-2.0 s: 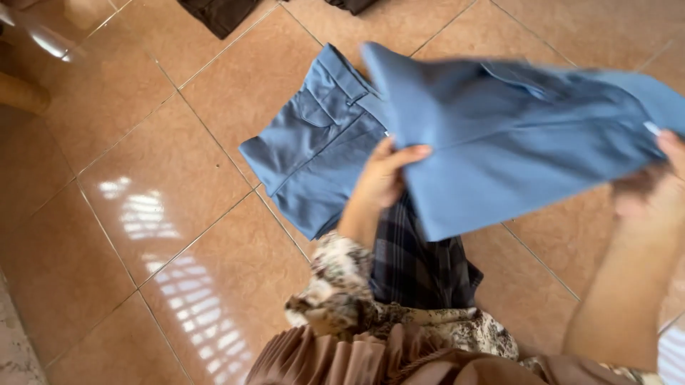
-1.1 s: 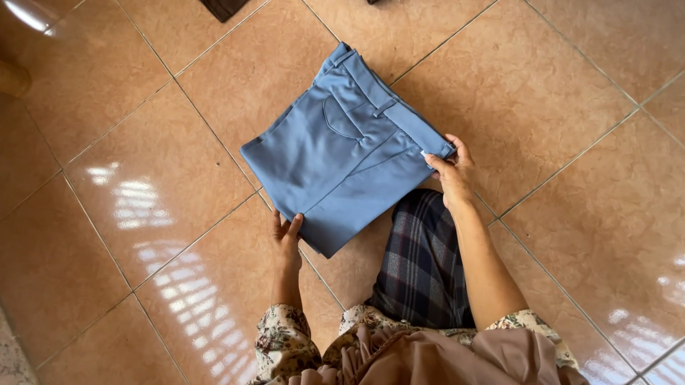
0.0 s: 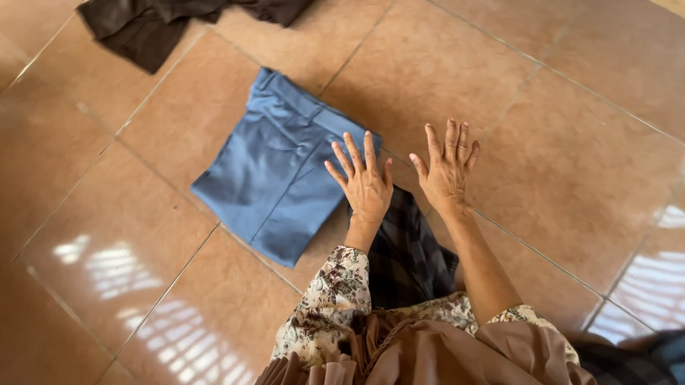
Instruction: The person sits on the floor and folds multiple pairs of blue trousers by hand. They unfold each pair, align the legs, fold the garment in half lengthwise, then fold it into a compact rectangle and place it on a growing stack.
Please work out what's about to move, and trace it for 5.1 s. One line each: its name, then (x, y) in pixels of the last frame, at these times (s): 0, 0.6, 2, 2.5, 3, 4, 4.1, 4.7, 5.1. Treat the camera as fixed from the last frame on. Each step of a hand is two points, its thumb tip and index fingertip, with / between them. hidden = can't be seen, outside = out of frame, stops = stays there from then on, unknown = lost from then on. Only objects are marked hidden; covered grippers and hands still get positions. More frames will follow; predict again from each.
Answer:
blue trousers: hidden hidden outside outside outside outside outside outside (634, 264)
left hand: (389, 161)/(366, 133) (516, 196)/(519, 162) outside outside outside outside/(681, 232) outside/(677, 234) (674, 170)/(674, 152) (454, 111)/(451, 99)
right hand: (412, 155)/(428, 125) (544, 204)/(582, 189) outside outside outside (670, 276)/outside (667, 284)/outside (624, 287)/(645, 300) (526, 232)/(527, 232)

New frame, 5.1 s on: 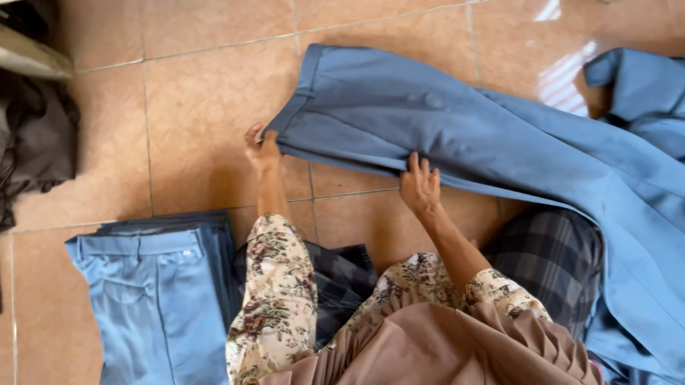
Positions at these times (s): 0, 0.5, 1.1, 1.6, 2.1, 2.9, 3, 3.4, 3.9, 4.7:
blue trousers: (492, 139) (411, 139) (408, 139) (327, 155) (326, 154) (330, 110) (321, 122) (314, 138) (318, 136) (329, 160)
left hand: (270, 132)/(259, 125) (210, 159)/(206, 157) (290, 178)/(294, 178) (170, 185)/(184, 193) (307, 211)/(276, 206) (277, 143)/(260, 134) (300, 160)/(290, 148) (324, 186)/(305, 191) (307, 179)/(305, 193) (308, 141)/(313, 128)
right hand: (404, 178)/(407, 175) (360, 178)/(367, 183) (402, 188)/(407, 191) (388, 229)/(381, 222) (457, 198)/(475, 202) (471, 52)/(498, 65) (467, 95)/(476, 100) (448, 138)/(469, 136) (489, 116)/(514, 108) (458, 176)/(466, 153)

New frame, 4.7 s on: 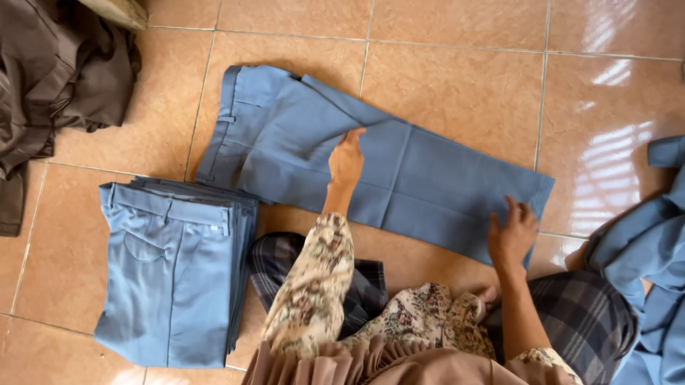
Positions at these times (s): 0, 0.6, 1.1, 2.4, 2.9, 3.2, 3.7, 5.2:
blue trousers: (369, 166) (374, 162) (371, 160) (365, 163) (425, 201) (435, 207) (364, 174) (373, 173)
left hand: (354, 142)/(362, 131) (344, 94)/(343, 94) (427, 155)/(437, 141) (390, 185)/(379, 166) (478, 233)/(471, 211) (519, 259)/(516, 233) (396, 195)/(384, 194) (396, 208)/(389, 190)
right hand: (494, 215)/(509, 194) (472, 198)/(484, 182) (456, 183)/(466, 163) (511, 228)/(532, 232) outside outside (433, 210)/(447, 192) (536, 222)/(535, 215)

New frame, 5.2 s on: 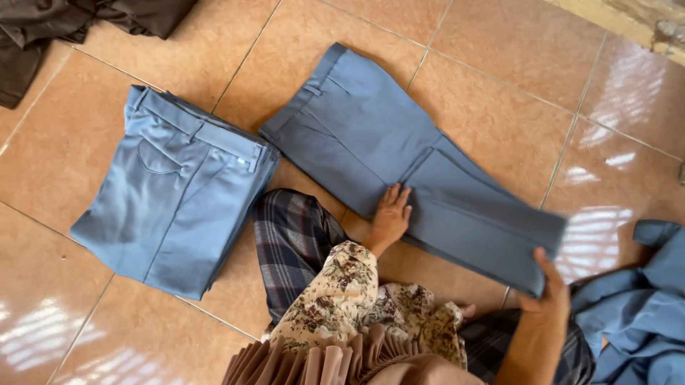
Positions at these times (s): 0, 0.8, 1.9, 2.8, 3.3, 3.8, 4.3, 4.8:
blue trousers: (401, 166) (432, 187) (434, 190) (433, 191) (432, 192) (434, 194) (434, 205) (387, 175)
left hand: (410, 205)/(407, 187) (373, 176)/(362, 173) (393, 195)/(393, 174) (393, 195)/(396, 172) (393, 195)/(394, 174) (370, 198)/(353, 176) (395, 213)/(364, 203) (432, 152)/(402, 124)
right hand: (536, 249)/(534, 245) (452, 213)/(461, 202) (451, 234)/(469, 217) (513, 163)/(533, 157) (489, 242)/(510, 234) (444, 256)/(461, 237) (421, 277)/(456, 241) (424, 248)/(419, 237)

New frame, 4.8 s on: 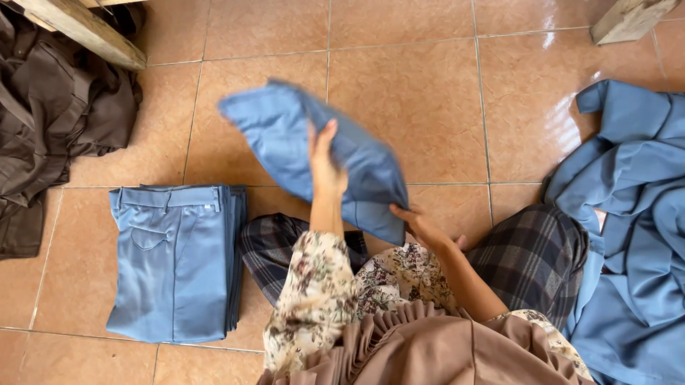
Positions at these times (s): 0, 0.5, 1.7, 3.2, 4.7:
blue trousers: (321, 158) (385, 150) (382, 155) (161, 267) (153, 245)
left hand: (333, 121)/(312, 114) (348, 200)/(347, 192) (378, 205)/(365, 209) (167, 332)/(148, 339) (267, 178)/(237, 165)
right hand: (385, 204)/(385, 199) (426, 201)/(438, 184) (422, 203)/(425, 206) (222, 226)/(236, 191) (286, 177)/(281, 147)

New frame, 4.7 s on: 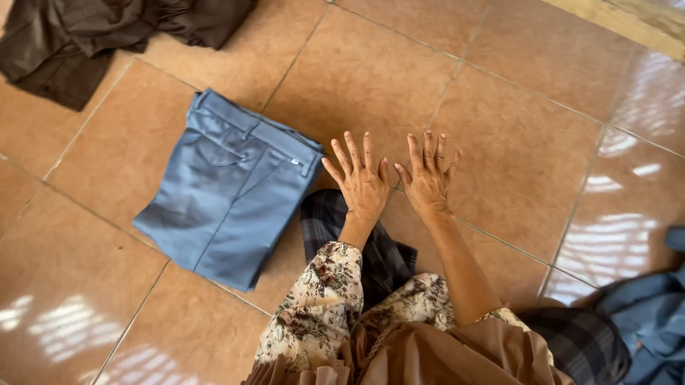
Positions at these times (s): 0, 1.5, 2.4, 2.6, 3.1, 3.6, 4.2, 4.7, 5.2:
blue trousers: hidden outside outside (664, 309) (627, 276) (615, 272) (552, 217) (451, 170) (443, 166)
left hand: (385, 158)/(366, 133) outside (540, 203)/(497, 207) (522, 213)/(488, 215) (468, 159)/(459, 161) (476, 182)/(444, 173) (404, 113)/(389, 112) (338, 120)/(313, 114) (383, 140)/(379, 145)
right hand: (395, 164)/(410, 135) outside (599, 242)/(620, 228) (541, 237)/(568, 212) (513, 208)/(525, 191) (516, 250)/(506, 242) (495, 231)/(499, 228) (417, 194)/(416, 193) (459, 225)/(457, 226)

